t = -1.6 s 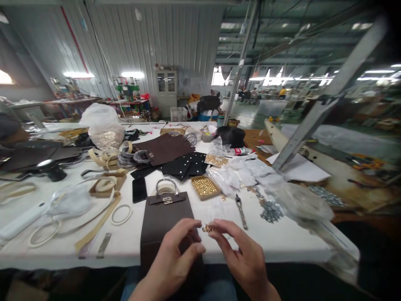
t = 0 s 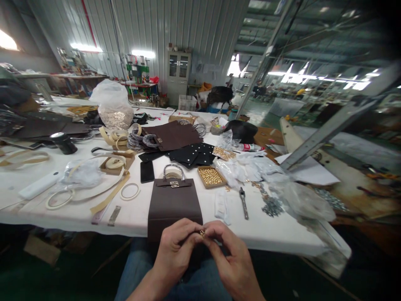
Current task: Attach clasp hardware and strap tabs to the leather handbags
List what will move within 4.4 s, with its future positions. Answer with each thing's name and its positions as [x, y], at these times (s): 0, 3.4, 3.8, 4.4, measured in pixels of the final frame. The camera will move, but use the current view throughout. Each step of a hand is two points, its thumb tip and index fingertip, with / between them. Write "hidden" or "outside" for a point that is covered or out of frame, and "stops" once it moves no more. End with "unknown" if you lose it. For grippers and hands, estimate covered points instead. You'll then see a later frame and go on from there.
small gold clasp hardware: [202, 232] [195, 226] [212, 205] [208, 206]
left hand: [201, 235]/[209, 236] [194, 231]/[201, 222] [184, 227]/[180, 201] [138, 225]/[142, 216]

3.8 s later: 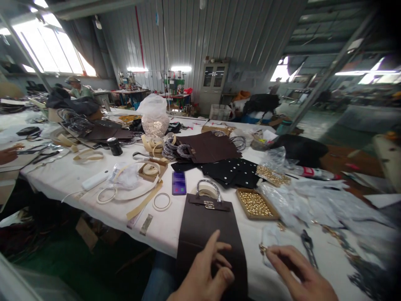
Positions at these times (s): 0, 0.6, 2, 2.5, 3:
small gold clasp hardware: [263, 249] [255, 247] stops
black smartphone: [179, 183] [179, 183] [172, 220] [177, 231] [176, 230]
left hand: [231, 275]/[220, 232] [171, 247]/[173, 236] [149, 222]/[173, 215] [158, 231]/[183, 222] [159, 229]/[179, 219]
right hand: [266, 255]/[267, 252] [178, 197]/[185, 179] [158, 237]/[182, 200] [170, 258]/[192, 217] [174, 273]/[195, 223]

